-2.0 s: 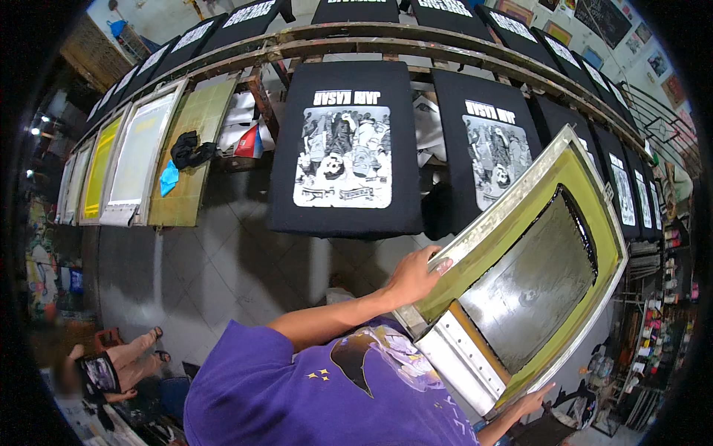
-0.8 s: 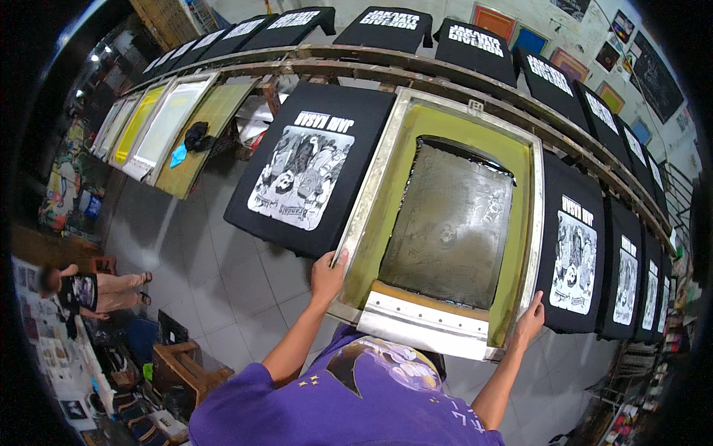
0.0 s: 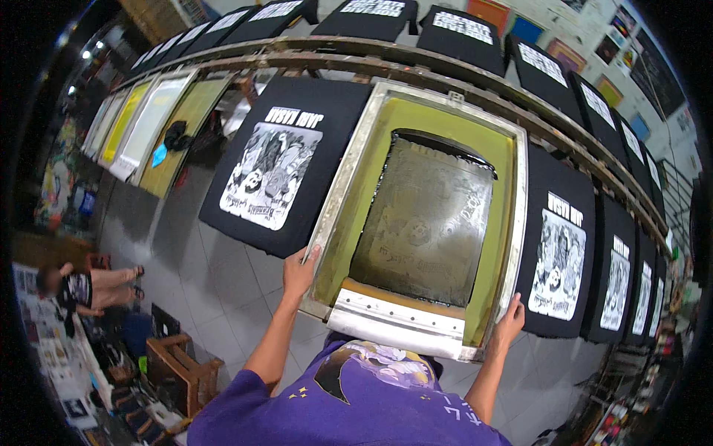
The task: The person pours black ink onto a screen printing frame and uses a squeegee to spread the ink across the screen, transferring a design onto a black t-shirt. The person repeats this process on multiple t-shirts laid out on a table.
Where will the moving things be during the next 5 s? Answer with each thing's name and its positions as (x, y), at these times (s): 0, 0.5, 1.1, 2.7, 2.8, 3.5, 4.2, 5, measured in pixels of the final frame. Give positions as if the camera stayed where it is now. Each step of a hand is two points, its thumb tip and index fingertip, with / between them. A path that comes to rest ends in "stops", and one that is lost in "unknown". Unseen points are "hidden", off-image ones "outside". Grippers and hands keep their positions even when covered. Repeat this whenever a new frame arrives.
aluminum-handled squeegee: (398, 318) (397, 318) (393, 319) (448, 136) (447, 135) (402, 317) (444, 188) (401, 325)
left hand: (317, 247)/(314, 248) (321, 249)/(313, 245) (363, 297)/(359, 272) (413, 132)/(414, 121) (414, 132)/(413, 120) (351, 308)/(373, 291) (399, 181)/(412, 168) (347, 325)/(371, 309)
right hand: (516, 295)/(508, 300) (512, 306)/(517, 298) (436, 340)/(436, 318) (494, 156)/(487, 146) (492, 155)/(485, 146) (458, 330)/(455, 316) (488, 203)/(484, 195) (443, 350)/(443, 331)

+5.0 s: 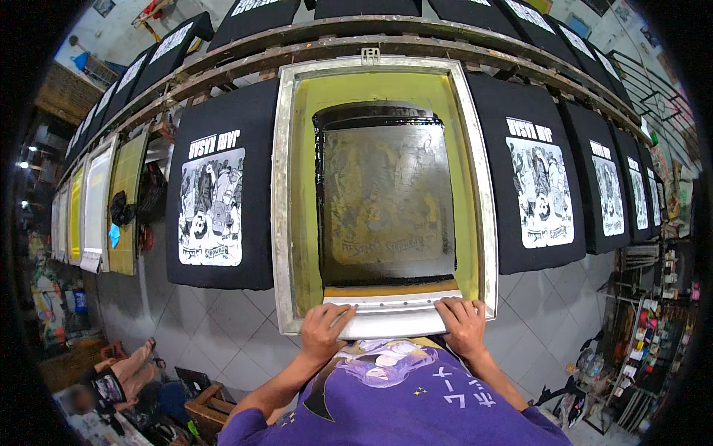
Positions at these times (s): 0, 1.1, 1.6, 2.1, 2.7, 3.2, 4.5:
metal screen printing frame with yellow-green mesh: (383, 190) (383, 190) (383, 190) (380, 194) (386, 188) (491, 213) (529, 187)
aluminum-handled squeegee: (393, 313) (388, 167) (392, 308) (394, 302) (398, 299) (479, 331) (548, 286)
left hand: (340, 332)/(356, 310) (327, 193)/(328, 167) (345, 330)/(358, 303) (285, 301)/(290, 307) (288, 261)/(284, 265) (404, 290)/(386, 281) (474, 260)/(455, 260)
right hand: (448, 322)/(440, 304) (457, 180)/(446, 161) (452, 320)/(434, 298) (498, 280)/(505, 282) (510, 235)/(499, 247) (575, 291)/(566, 290) (605, 230)/(596, 236)

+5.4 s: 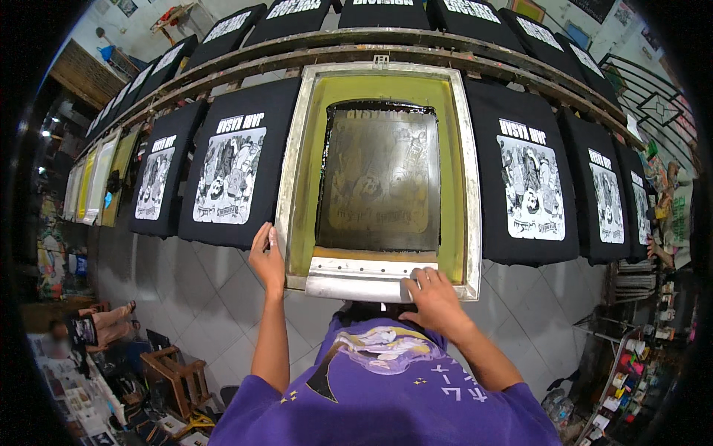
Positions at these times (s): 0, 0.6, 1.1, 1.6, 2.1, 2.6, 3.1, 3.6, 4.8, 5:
aluminum-handled squeegee: (370, 278) (377, 259) (382, 206) (381, 101) (381, 257) (379, 278) (385, 160) (386, 154) (385, 102) (386, 111)
left hand: (275, 230)/(269, 224) (328, 268)/(338, 248) (325, 218)/(341, 192) (340, 104)/(347, 95) (331, 264)/(344, 248) (331, 285)/(343, 267) (341, 165)/(352, 156) (329, 158)/(337, 145) (341, 109)/(345, 102) (337, 119)/(343, 108)
right hand: (409, 304)/(410, 280) (428, 269)/(423, 255) (439, 218)/(429, 200) (429, 104)/(420, 98) (433, 262)/(429, 251) (429, 285)/(425, 274) (434, 167)/(426, 159) (445, 173)/(435, 157) (434, 117)/(428, 107) (439, 127)/(432, 113)

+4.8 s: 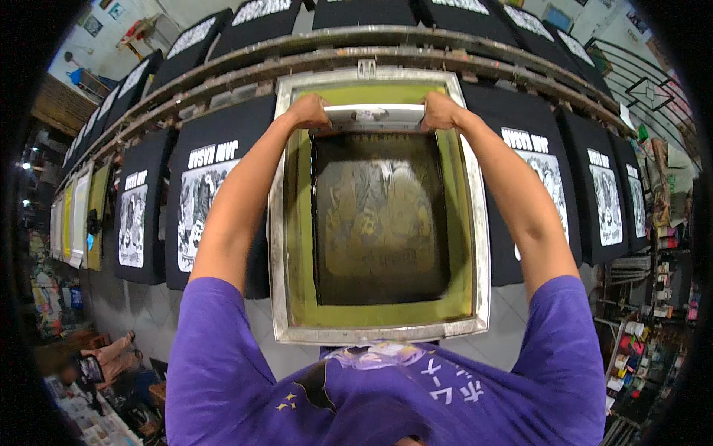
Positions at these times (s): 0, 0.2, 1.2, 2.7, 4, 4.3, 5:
metal screen printing frame with yellow-green mesh: (378, 203) (378, 203) (380, 203) (530, 241) (519, 201) stops
aluminum-handled squeegee: (374, 115) (378, 129) (382, 316) (526, 338) (532, 299) (531, 298) (545, 297)
left hand: (324, 127)/(327, 118) (321, 143)/(326, 128) (275, 311)/(279, 316) (464, 309)/(448, 304) (453, 275)/(439, 271) (455, 274)/(435, 270) (532, 296)/(520, 282)
right hand: (430, 129)/(423, 117) (438, 144)/(429, 127) (477, 296)/(492, 292) (598, 290)/(588, 296) (591, 244)/(585, 243) (585, 247)/(586, 241) (561, 302)/(562, 292)

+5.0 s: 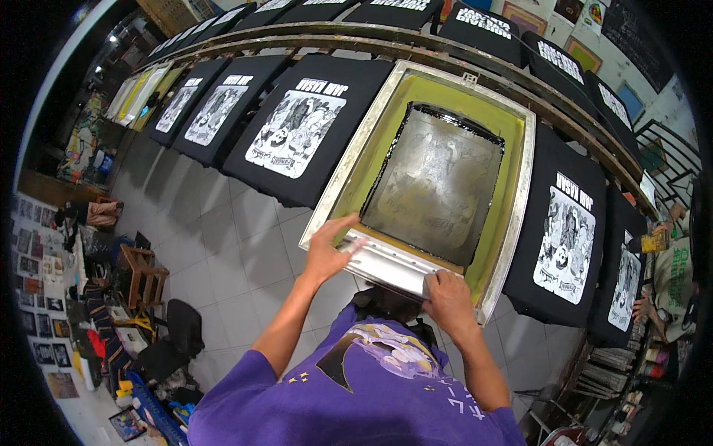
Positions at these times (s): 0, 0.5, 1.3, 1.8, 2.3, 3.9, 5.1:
aluminum-handled squeegee: (394, 265) (412, 250) (414, 259) (462, 122) (441, 181) (461, 120) (462, 122)
left hand: (364, 239)/(356, 217) (369, 244)/(377, 227) (365, 249)/(379, 238) (420, 108)/(429, 104) (394, 168)/(409, 157) (416, 112)/(418, 104) (420, 114)/(426, 109)
right hand: (431, 302)/(433, 286) (456, 278)/(456, 259) (460, 283)/(457, 265) (503, 145)/(497, 133) (489, 202)/(483, 190) (504, 151)/(503, 142) (501, 150)/(499, 140)

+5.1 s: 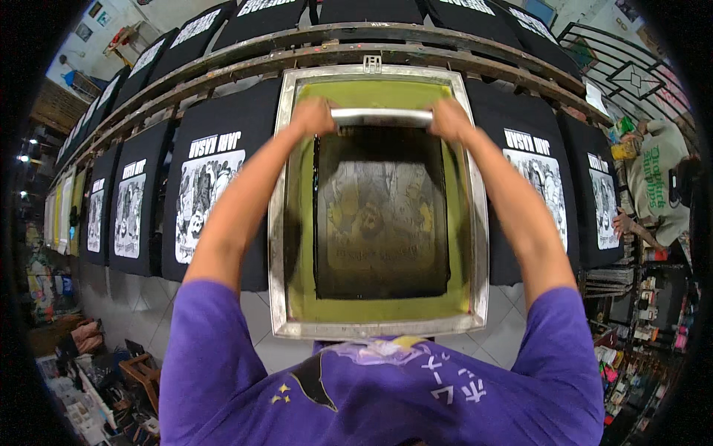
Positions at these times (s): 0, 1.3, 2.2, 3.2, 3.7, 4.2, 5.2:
metal screen printing frame with yellow-green mesh: (379, 198) (374, 203) (373, 183) (372, 178) stops
aluminum-handled squeegee: (381, 117) (383, 311) (388, 290) (382, 281) (386, 283) (388, 281) (383, 278)
left hand: (331, 128)/(335, 120) (273, 303)/(271, 301) (279, 258)/(274, 255) (291, 227)/(268, 214) (293, 199)/(277, 188) stops
right hand: (436, 131)/(430, 120) (483, 287)/(496, 281) (497, 230)/(495, 232) (482, 203)/(492, 197) (484, 184)/(489, 183) (483, 182)/(491, 179) (480, 183)/(501, 175)

